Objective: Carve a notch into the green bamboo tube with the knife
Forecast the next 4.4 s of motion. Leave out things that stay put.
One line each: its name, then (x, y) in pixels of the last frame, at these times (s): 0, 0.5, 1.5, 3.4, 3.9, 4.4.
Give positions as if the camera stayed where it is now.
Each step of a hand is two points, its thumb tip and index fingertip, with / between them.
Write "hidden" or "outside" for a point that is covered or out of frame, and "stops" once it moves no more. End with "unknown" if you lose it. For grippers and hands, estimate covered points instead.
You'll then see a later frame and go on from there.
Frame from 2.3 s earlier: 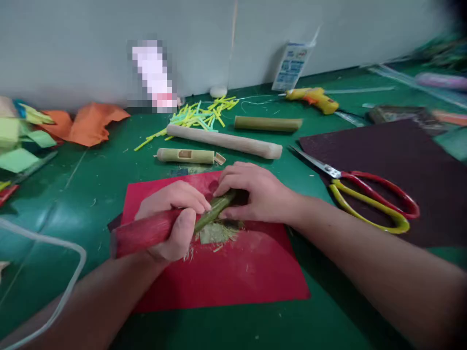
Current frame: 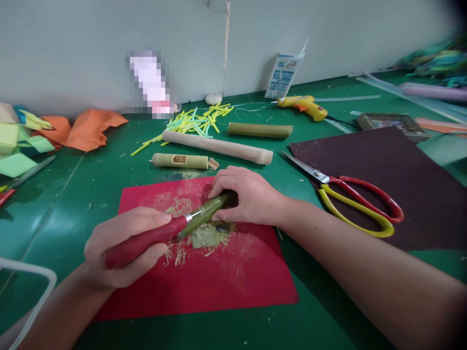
red-handled carving knife: (155, 238) (152, 226) (173, 229) (154, 201) (168, 209) (170, 220)
green bamboo tube: (204, 213) (204, 213) (205, 212) (204, 211) (208, 209) (220, 201)
left hand: (159, 240)/(168, 224) (153, 229)/(160, 213) (165, 236)/(183, 224) (189, 199)/(193, 191) (199, 206)/(203, 197) (206, 208)/(214, 210)

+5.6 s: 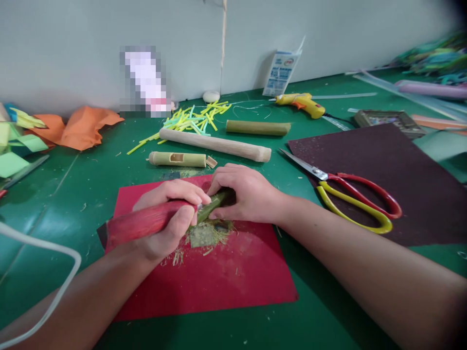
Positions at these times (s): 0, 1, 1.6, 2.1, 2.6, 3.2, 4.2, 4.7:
red-handled carving knife: (153, 219) (162, 232) (143, 232) (153, 222) (157, 226) (150, 230) (168, 218) (168, 224)
green bamboo tube: (206, 210) (216, 202) (208, 209) (212, 205) (212, 204) (211, 206) (211, 212) (210, 213)
left hand: (192, 204)/(199, 205) (207, 212)/(207, 228) (189, 209)/(194, 220) (197, 204)/(198, 216) (199, 206)/(202, 221) (193, 210)/(198, 220) (201, 214)/(208, 209) (202, 212)/(210, 211)

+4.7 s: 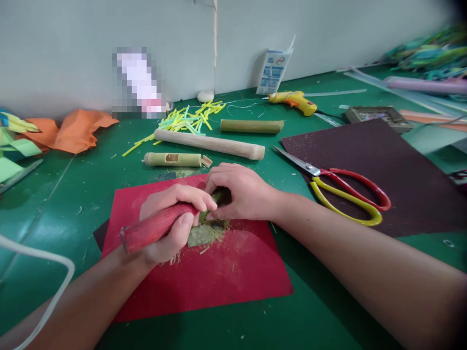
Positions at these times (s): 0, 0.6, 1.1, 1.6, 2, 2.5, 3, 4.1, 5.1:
red-handled carving knife: (162, 224) (162, 223) (161, 219) (161, 227) (154, 231) (175, 276) (139, 260) (152, 249) (141, 246)
green bamboo tube: (206, 212) (205, 211) (204, 211) (212, 202) (206, 207) (205, 208) (204, 209) (207, 207) (202, 213)
left hand: (196, 211)/(204, 209) (195, 216)/(205, 208) (198, 205)/(205, 209) (198, 215)/(205, 221) (187, 213)/(196, 219) (205, 243)/(214, 247) (181, 233)/(188, 235) (185, 227)/(194, 229) (176, 222)/(184, 226)

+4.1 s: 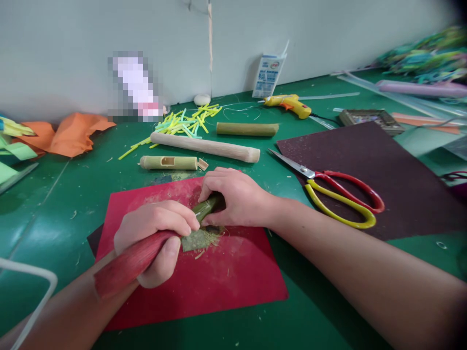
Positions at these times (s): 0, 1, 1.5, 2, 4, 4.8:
red-handled carving knife: (143, 255) (131, 253) (144, 246) (133, 250) (139, 245) (197, 316)
left hand: (177, 232)/(186, 234) (167, 227)/(176, 231) (184, 223)/(191, 225) (179, 219)/(183, 228) (181, 218)/(182, 226) (215, 272)/(208, 277)

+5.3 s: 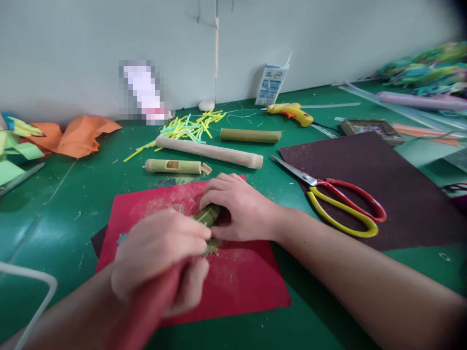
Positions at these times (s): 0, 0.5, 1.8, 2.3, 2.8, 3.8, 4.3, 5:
red-handled carving knife: (178, 273) (156, 228) (161, 236) (144, 259) (147, 240) (143, 245) (139, 244) (160, 228)
green bamboo tube: (207, 217) (199, 228) (205, 217) (201, 219) (196, 224) (197, 225) (196, 223) (204, 216)

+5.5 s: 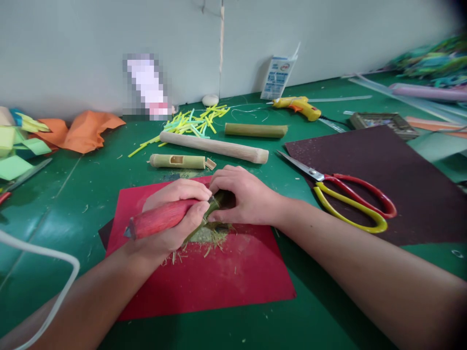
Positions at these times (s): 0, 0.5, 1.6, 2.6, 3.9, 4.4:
red-handled carving knife: (168, 216) (166, 218) (165, 229) (150, 253) (147, 234) (165, 217)
left hand: (206, 202)/(210, 202) (205, 203)/(208, 207) (198, 213)/(203, 218) (188, 230)/(193, 242) (187, 208)/(188, 221) (201, 201)/(201, 204)

